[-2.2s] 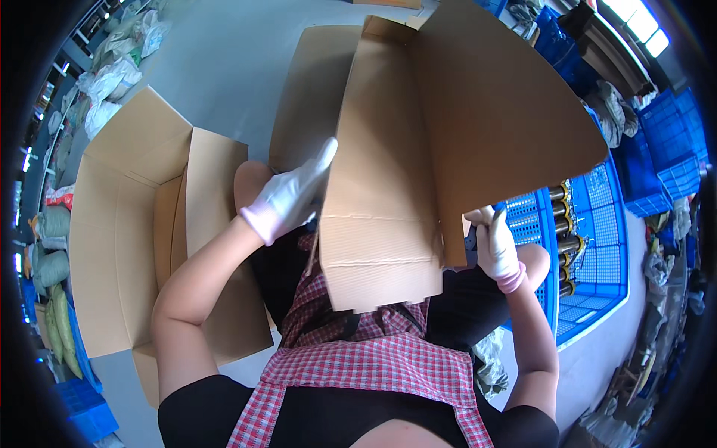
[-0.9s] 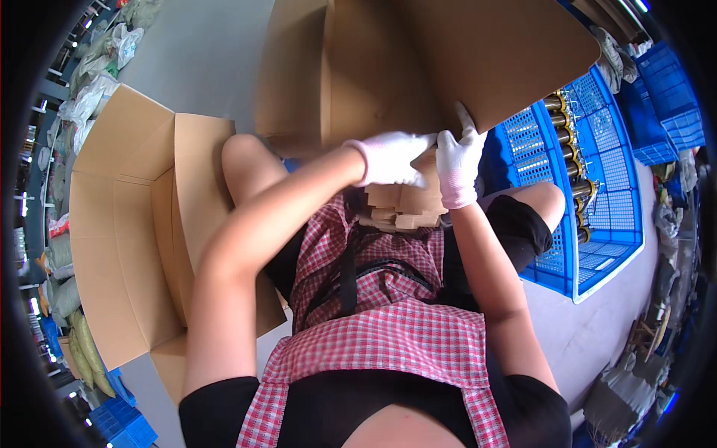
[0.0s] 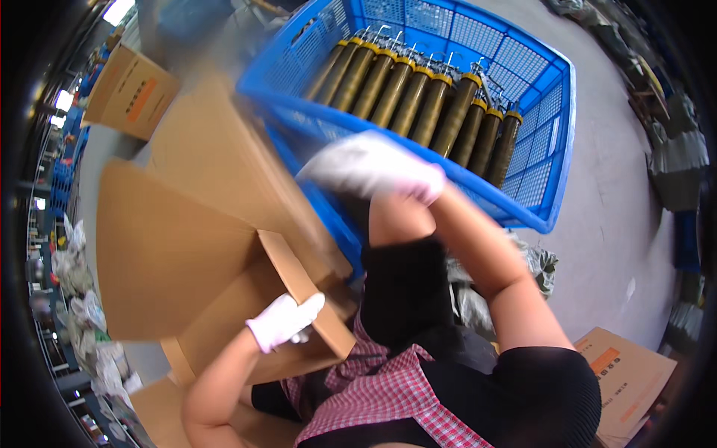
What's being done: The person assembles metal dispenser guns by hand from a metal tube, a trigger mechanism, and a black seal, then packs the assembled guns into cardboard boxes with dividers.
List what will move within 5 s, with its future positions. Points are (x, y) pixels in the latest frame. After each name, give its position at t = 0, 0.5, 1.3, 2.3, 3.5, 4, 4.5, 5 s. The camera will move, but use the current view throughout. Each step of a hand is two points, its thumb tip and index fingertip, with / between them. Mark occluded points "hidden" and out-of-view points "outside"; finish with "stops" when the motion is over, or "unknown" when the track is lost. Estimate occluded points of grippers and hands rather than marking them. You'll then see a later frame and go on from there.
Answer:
long cardboard box with lid: (230, 291) (232, 242) (220, 253) (226, 255) (211, 249) stops
olive dispenser gun with yellow caps: (457, 115) (471, 123) (208, 317) (207, 276) (211, 253) stops
olive dispenser gun with yellow caps: (429, 112) (429, 112) hidden (445, 107) (333, 312) (280, 108) (253, 232) (239, 256)
left hand: (321, 304)/(310, 320) (281, 305)/(271, 291) (229, 314)/(219, 285) (216, 374)/(182, 331) (229, 94)/(238, 80) (174, 289)/(184, 285) (230, 321)/(218, 306) (212, 321)/(211, 304)
right hand: (340, 180)/(317, 176) (457, 128)/(470, 123) (278, 286)/(266, 282) (438, 116)/(445, 119) (176, 27)/(185, 52) outside (325, 54)/(311, 60) (296, 114)/(285, 117)

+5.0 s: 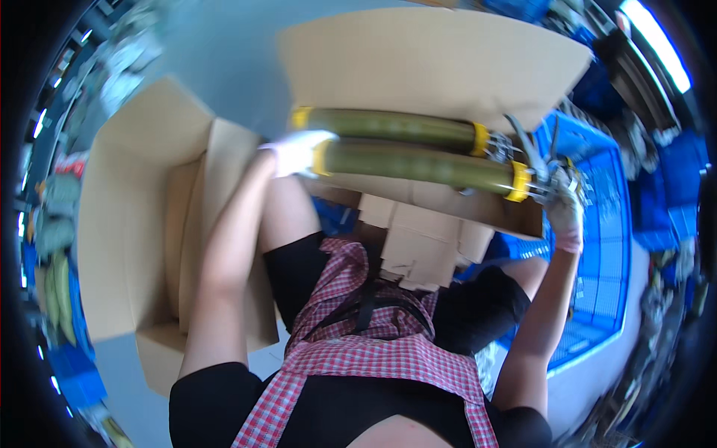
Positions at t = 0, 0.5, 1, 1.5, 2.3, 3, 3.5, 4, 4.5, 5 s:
olive dispenser gun with yellow caps: (431, 168) (400, 174) (395, 187) (405, 180) (444, 192) stops
black cone nozzles: hidden hidden hidden hidden hidden hidden (462, 366) (460, 293) (433, 265) (468, 273)
left hand: (321, 155)/(334, 144) (386, 151)/(385, 143) (466, 182)/(467, 185) (437, 164)/(437, 139) (415, 154)/(429, 141) (402, 169)/(412, 157) (449, 229)/(467, 217) (459, 308)/(458, 308) (449, 272)/(450, 263) (451, 223)/(493, 234)
right hand: (557, 179)/(549, 169) (504, 189)/(516, 191) (469, 177)/(501, 180) (476, 161)/(525, 152) (503, 327)/(498, 329) (426, 337)/(431, 333) (471, 364)/(469, 361) (432, 359)/(429, 358) (437, 362)/(436, 362) (478, 288)/(499, 256)

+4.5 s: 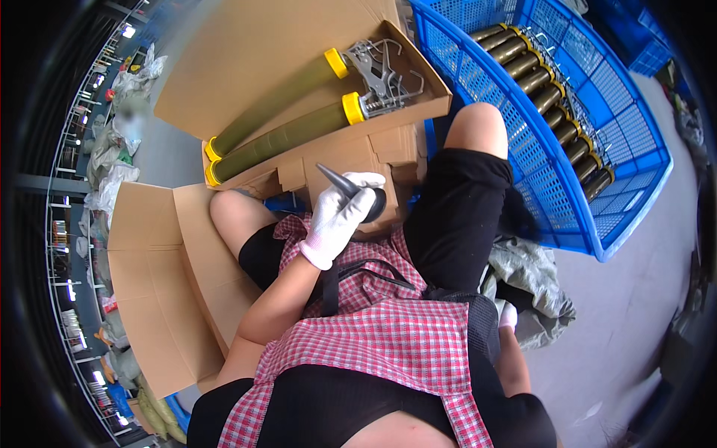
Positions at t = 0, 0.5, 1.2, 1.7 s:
long cardboard box with lid: (303, 101) (303, 101) (295, 97) (318, 122)
black cone nozzles: (354, 192) (353, 172) (324, 104) hidden
left hand: (371, 189)/(380, 181) (317, 140)/(360, 119) (231, 51)/(211, 38) (227, 180)/(211, 152)
right hand: (501, 304)/(501, 304) (373, 182)/(362, 133) (329, 102)/(339, 74) (439, 84)/(444, 51)

